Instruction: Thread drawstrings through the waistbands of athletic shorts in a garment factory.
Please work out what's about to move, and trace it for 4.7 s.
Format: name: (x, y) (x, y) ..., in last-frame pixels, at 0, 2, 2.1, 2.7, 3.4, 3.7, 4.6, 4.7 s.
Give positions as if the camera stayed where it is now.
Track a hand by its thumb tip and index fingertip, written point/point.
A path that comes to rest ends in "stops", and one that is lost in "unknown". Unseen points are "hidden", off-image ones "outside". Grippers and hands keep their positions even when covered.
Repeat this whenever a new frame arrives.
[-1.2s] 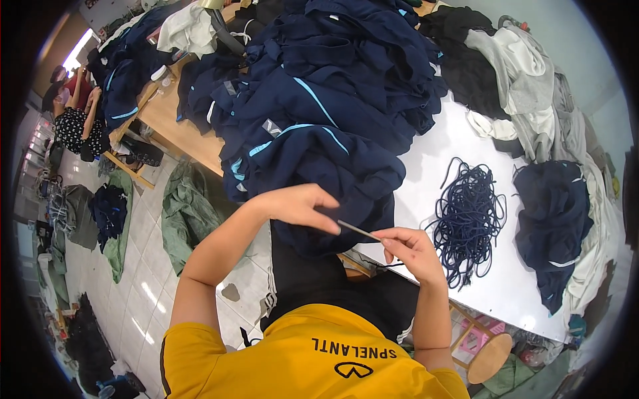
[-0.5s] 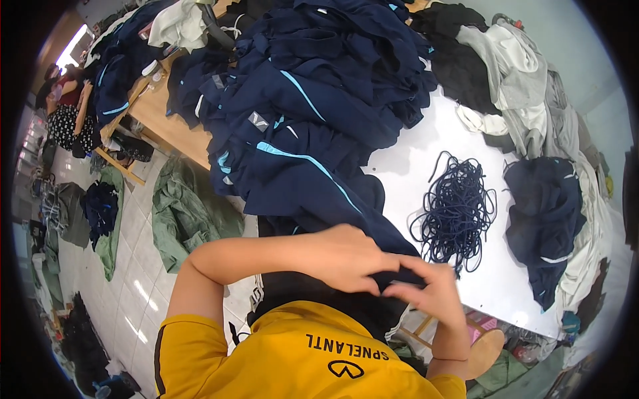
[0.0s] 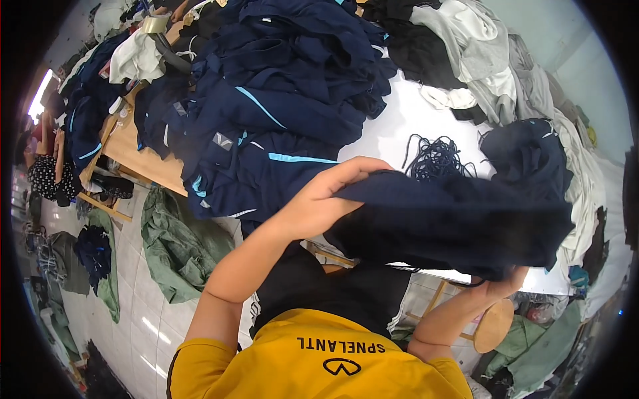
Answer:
navy athletic shorts with light blue stripe: (439, 219) (357, 246) (358, 246) (343, 241) (368, 266) (353, 255) (335, 244) (342, 248)
metal threading needle: hidden (418, 241) (421, 240) (394, 242) hidden hidden hidden hidden
left hand: (358, 197)/(377, 164) (356, 283)/(346, 269) (359, 287)/(347, 271) (379, 265)/(364, 258) (356, 251)/(340, 238) (348, 274)/(334, 267) (293, 208)/(280, 201) (317, 216)/(304, 208)
right hand: (520, 254)/(516, 228) (415, 252)/(420, 251) (417, 251)/(419, 247) (394, 254)/(391, 217) (417, 234)/(413, 227) (411, 262)/(406, 248) (409, 274)/(412, 226) (394, 273)/(405, 212)

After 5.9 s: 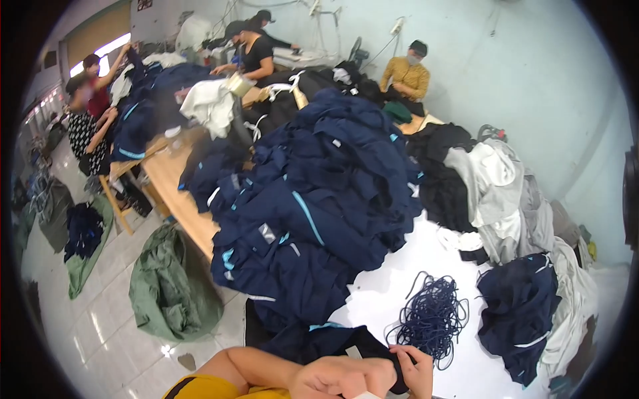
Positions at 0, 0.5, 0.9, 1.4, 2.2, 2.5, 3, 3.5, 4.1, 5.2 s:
navy athletic shorts with light blue stripe: (344, 347) (344, 359) (347, 352) (340, 347) (365, 359) (357, 353) (352, 357) (365, 360) (371, 339) (376, 360)
left hand: outside (440, 394)/(540, 397) outside/(467, 351) outside (355, 373)/(361, 364) (342, 387)/(349, 379) (335, 325)/(349, 321) (364, 367)/(367, 358) (316, 313)/(335, 301) (357, 376)/(350, 371)
right hand: (401, 353)/(394, 351) (391, 357)/(387, 355) (396, 356)/(392, 354) (395, 356)/(392, 354) (407, 376)/(407, 375) outside/(364, 368) (385, 377)/(411, 345) (409, 352)/(418, 350) (428, 351)/(446, 325) (415, 368)/(420, 362)

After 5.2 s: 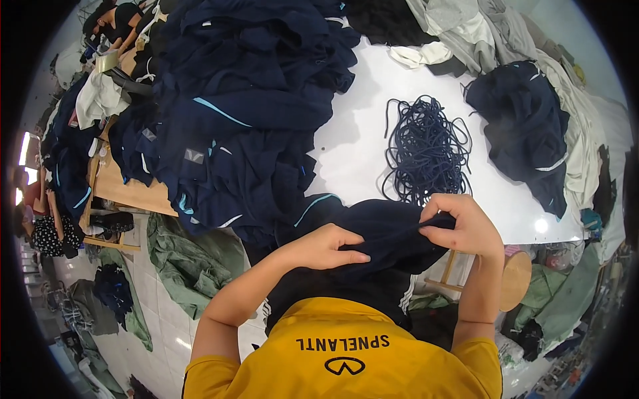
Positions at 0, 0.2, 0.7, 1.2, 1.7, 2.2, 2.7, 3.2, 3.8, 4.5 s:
navy athletic shorts with light blue stripe: (374, 234) (361, 225) (351, 207) (387, 232) (390, 233) (352, 225) (395, 267) (395, 261) (385, 276) (388, 263)
left hand: (363, 260)/(355, 256) (375, 254)/(364, 252) (310, 172)/(306, 160) (378, 246)/(371, 239) (369, 247)/(366, 228) (298, 201)/(294, 192) (393, 248)/(402, 236) (403, 293)/(398, 280) (383, 272)/(391, 255) (398, 219)/(411, 211)
right hand: (425, 230)/(428, 221) (405, 246)/(382, 218) (403, 233)/(411, 176) (423, 192)/(429, 186) (433, 203)/(449, 195) (419, 238)/(416, 184) (433, 261)/(436, 237) (469, 274)/(480, 270) (395, 311)/(386, 257) (451, 259)/(455, 240)

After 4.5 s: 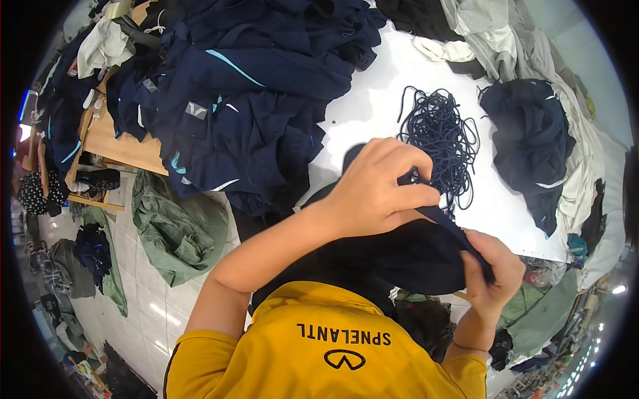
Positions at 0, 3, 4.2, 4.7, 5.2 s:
navy athletic shorts with light blue stripe: (399, 249) (364, 217) (376, 224) stops
left hand: (415, 206)/(432, 200) (402, 237)/(389, 229) (348, 233)/(342, 236) (362, 224)/(362, 226) (362, 212)/(369, 216)

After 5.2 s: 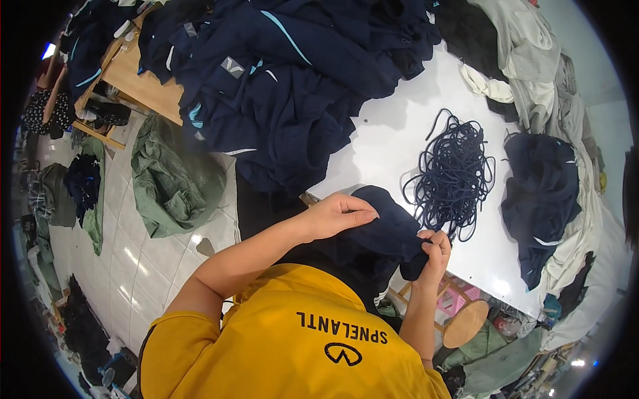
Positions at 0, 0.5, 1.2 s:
navy athletic shorts with light blue stripe: (384, 231) (375, 240) (374, 227)
left hand: (373, 216)/(378, 221) (370, 216)/(379, 224) (368, 188)/(372, 197)
right hand: (425, 246)/(431, 250) (407, 248)/(406, 239) (391, 232)/(417, 191)

